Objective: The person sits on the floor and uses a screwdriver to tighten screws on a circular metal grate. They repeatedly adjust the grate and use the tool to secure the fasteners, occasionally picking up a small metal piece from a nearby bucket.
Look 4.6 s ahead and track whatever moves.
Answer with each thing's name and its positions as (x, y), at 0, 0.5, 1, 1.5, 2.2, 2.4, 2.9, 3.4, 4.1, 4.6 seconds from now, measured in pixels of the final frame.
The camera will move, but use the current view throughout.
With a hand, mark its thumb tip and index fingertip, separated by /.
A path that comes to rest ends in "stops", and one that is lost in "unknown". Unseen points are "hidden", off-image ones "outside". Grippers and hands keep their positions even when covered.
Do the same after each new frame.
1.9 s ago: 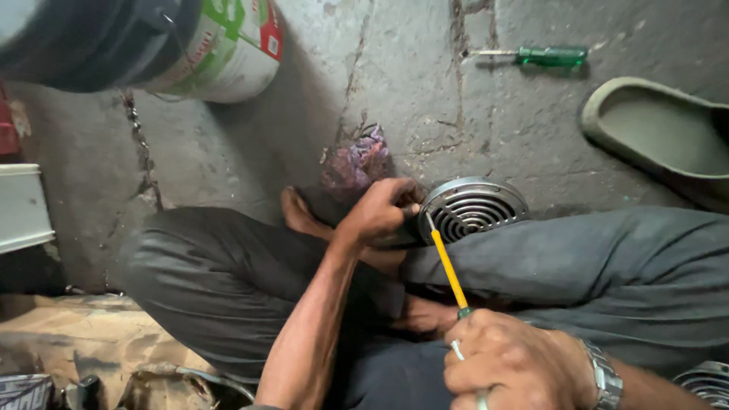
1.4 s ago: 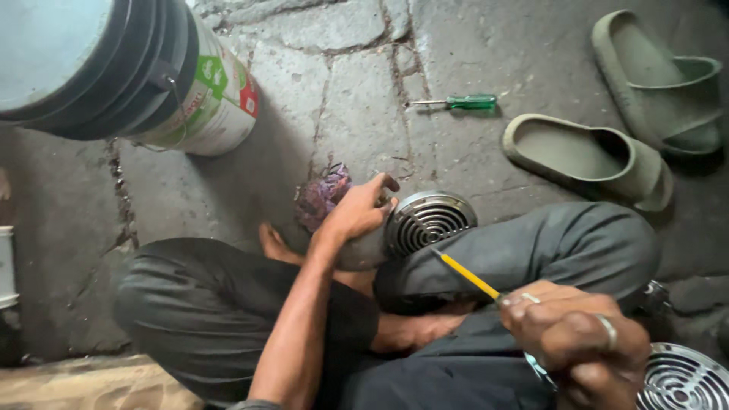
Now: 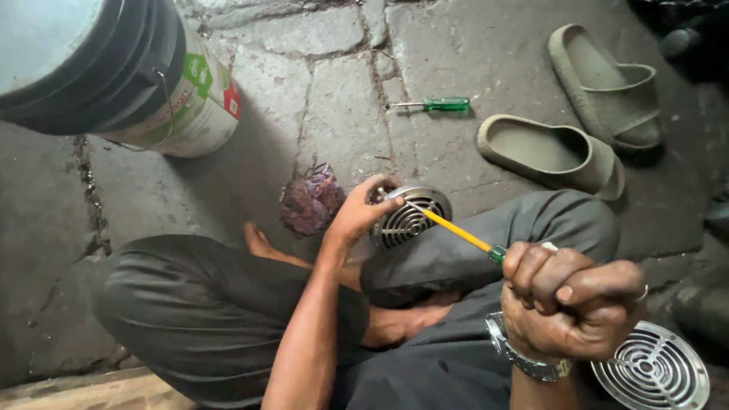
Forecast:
yellow-shaft screwdriver with green handle: (481, 245) (473, 239) (469, 250) (425, 278) (453, 240) (455, 241) (448, 246) (441, 244) (433, 233) (424, 246)
left hand: (401, 201)/(398, 188) (406, 206)/(403, 189) (401, 206)/(401, 192) (397, 203)/(396, 194) (377, 196)/(385, 187) (379, 198)/(387, 189) (379, 195)/(391, 191) (395, 198)/(401, 192) (402, 180)/(408, 185) (396, 197)/(405, 195)
right hand: (591, 294)/(577, 295) (600, 293)/(562, 282) (557, 329)/(545, 298) (414, 374)/(420, 358) (478, 294)/(491, 275) (483, 296)/(493, 277) (471, 306)/(472, 289) (466, 294)/(459, 278) (459, 279)/(454, 256) (454, 305)/(440, 277)

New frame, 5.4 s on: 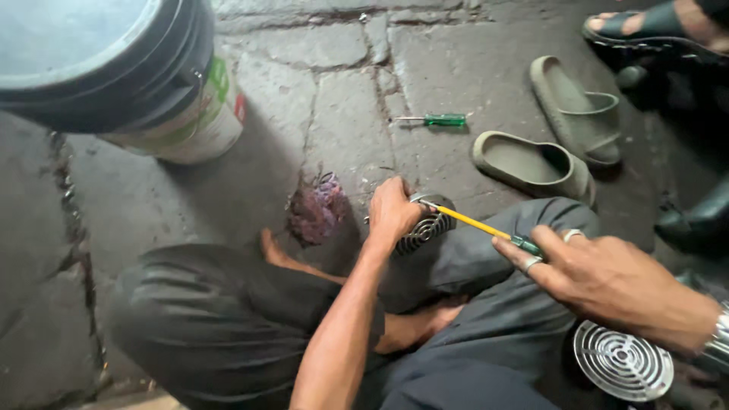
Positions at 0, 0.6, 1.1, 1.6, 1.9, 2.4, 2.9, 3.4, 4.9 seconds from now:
yellow-shaft screwdriver with green handle: (492, 231) (513, 245) (511, 242) (497, 237) (506, 248) (501, 239) (499, 239) (497, 243) (483, 236)
round chrome grate: (425, 222) (443, 227) (438, 225) (436, 225) (437, 226) (436, 225) (433, 225) (432, 224) (431, 219)
left hand: (434, 209)/(405, 199) (441, 208)/(423, 202) (439, 209)/(419, 201) (441, 208)/(415, 200) (442, 209)/(415, 200) (440, 210)/(413, 200) (440, 208)/(413, 200) (440, 205)/(412, 198) (439, 199)/(409, 194)
right hand: (555, 270)/(501, 232) (542, 268)/(536, 251) (578, 282)/(522, 248) (552, 278)/(513, 231) (541, 281)/(524, 230) (561, 279)/(523, 236) (559, 276)/(515, 240) (525, 261)/(514, 230) (511, 267)/(496, 242)

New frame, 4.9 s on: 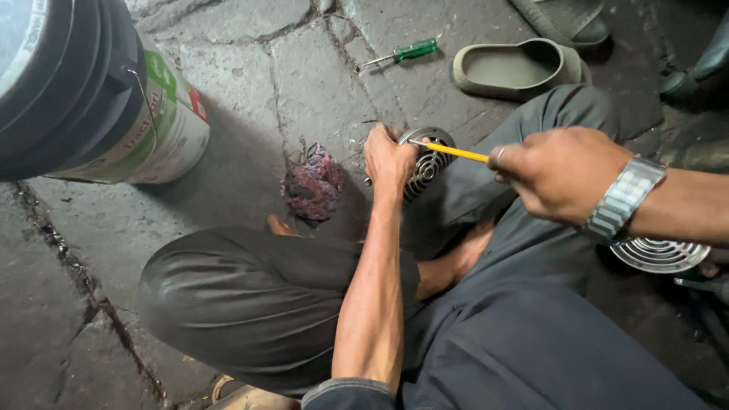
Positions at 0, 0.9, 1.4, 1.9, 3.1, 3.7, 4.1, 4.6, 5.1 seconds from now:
yellow-shaft screwdriver with green handle: (481, 157) (501, 170) (495, 174) (494, 166) (491, 167) (491, 157) stops
round chrome grate: (425, 161) (446, 157) (451, 157) (445, 158) (444, 158) (462, 160) (458, 161) stops
small metal wrench: (369, 180) (360, 161) (378, 141) (392, 138) hidden hidden hidden hidden hidden
left hand: (427, 138)/(395, 142) (369, 164)/(378, 151) (375, 143)/(384, 136) (392, 132)/(401, 135) (408, 134)/(401, 139) (436, 152)/(410, 132) (434, 145)/(411, 129) stops
right hand: (518, 180)/(496, 159) (524, 182)/(514, 176) (516, 200)/(508, 180) (525, 196)/(497, 175) (507, 173)/(499, 171) (527, 192)/(493, 163) (530, 183)/(499, 162) (518, 176)/(499, 159) (512, 170)/(504, 153)

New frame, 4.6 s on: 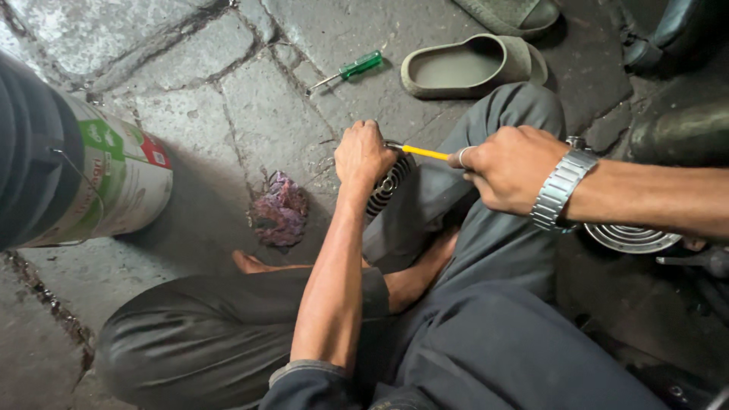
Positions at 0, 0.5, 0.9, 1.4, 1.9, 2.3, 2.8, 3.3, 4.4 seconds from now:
yellow-shaft screwdriver with green handle: (445, 157) (447, 158) (440, 155) (434, 158) (431, 157) (432, 158) (434, 159) (397, 156) (422, 172)
round chrome grate: (391, 179) (389, 181) (379, 178) (380, 182) (380, 182) (380, 182) (380, 182) (365, 181) (379, 177)
small metal wrench: hidden hidden hidden hidden (422, 118) (448, 127) hidden hidden hidden
left hand: (401, 149)/(374, 138) (400, 150)/(373, 139) (390, 154)/(370, 142) (354, 128)/(339, 130) (432, 134)/(438, 118) (460, 166)/(476, 136) (404, 130)/(393, 110) (330, 157)/(327, 158) (369, 154)/(367, 152)
right hand: (472, 177)/(453, 162) (467, 172)/(458, 155) (460, 174)/(452, 154) (459, 180)/(443, 158) (467, 179)/(455, 160) (479, 180)/(467, 169) (464, 181)/(444, 155) (432, 172)/(405, 153) (462, 189)/(432, 170)

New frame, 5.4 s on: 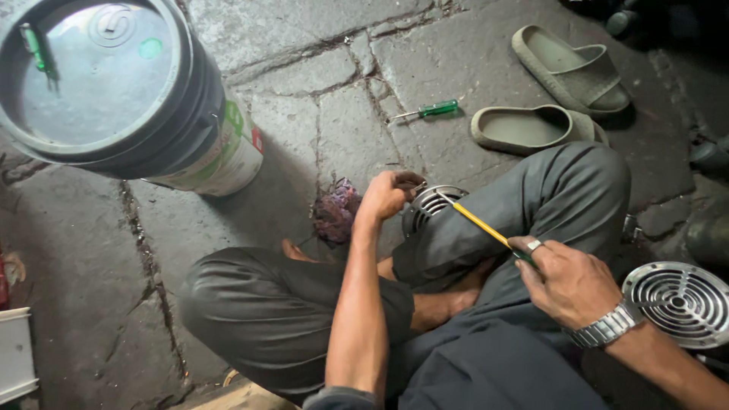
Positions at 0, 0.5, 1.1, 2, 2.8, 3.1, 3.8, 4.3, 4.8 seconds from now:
yellow-shaft screwdriver with green handle: (494, 233) (489, 223) (480, 221) (448, 225) (445, 238) (452, 229) (450, 235) (465, 224) (459, 258)
left hand: (407, 194)/(419, 181) (412, 191)/(426, 185) (414, 187)/(429, 188) (412, 198)/(421, 197) (409, 206)/(419, 205) (408, 207)/(417, 206) (408, 210)/(417, 207) (423, 223)/(414, 208) (420, 233)/(415, 222)
right hand: (519, 266)/(512, 239) (520, 266)/(497, 235) (494, 245)/(493, 226) (435, 314)/(429, 288) (461, 304)/(429, 301) (466, 298)/(436, 291) (478, 312)/(434, 303) (496, 316)/(485, 294) (505, 336)/(504, 317)

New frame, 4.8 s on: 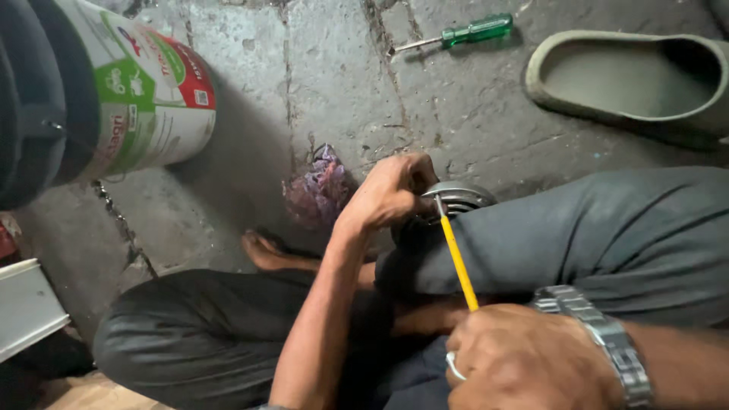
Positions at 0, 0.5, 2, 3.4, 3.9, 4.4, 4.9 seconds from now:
yellow-shaft screwdriver with green handle: (467, 289) (469, 294) (462, 303) (469, 299) (459, 298) (454, 297) (446, 300)
round chrome grate: (450, 206) (443, 204) (439, 206) (439, 206) (441, 202) (439, 198) (442, 193)
small metal wrench: hidden hidden (427, 162) (420, 173) (392, 179) hidden hidden
left hand: (433, 206)/(429, 189) (419, 203)/(428, 180) (417, 158)/(434, 172) (407, 175)/(436, 173) (406, 192)/(425, 179) (409, 191)/(427, 177) (385, 174)/(416, 158)
right hand: outside/(507, 399) outside/(498, 409) outside/(492, 397) outside/(505, 400) (443, 405)/(497, 391) outside/(463, 407) outside/(457, 406)

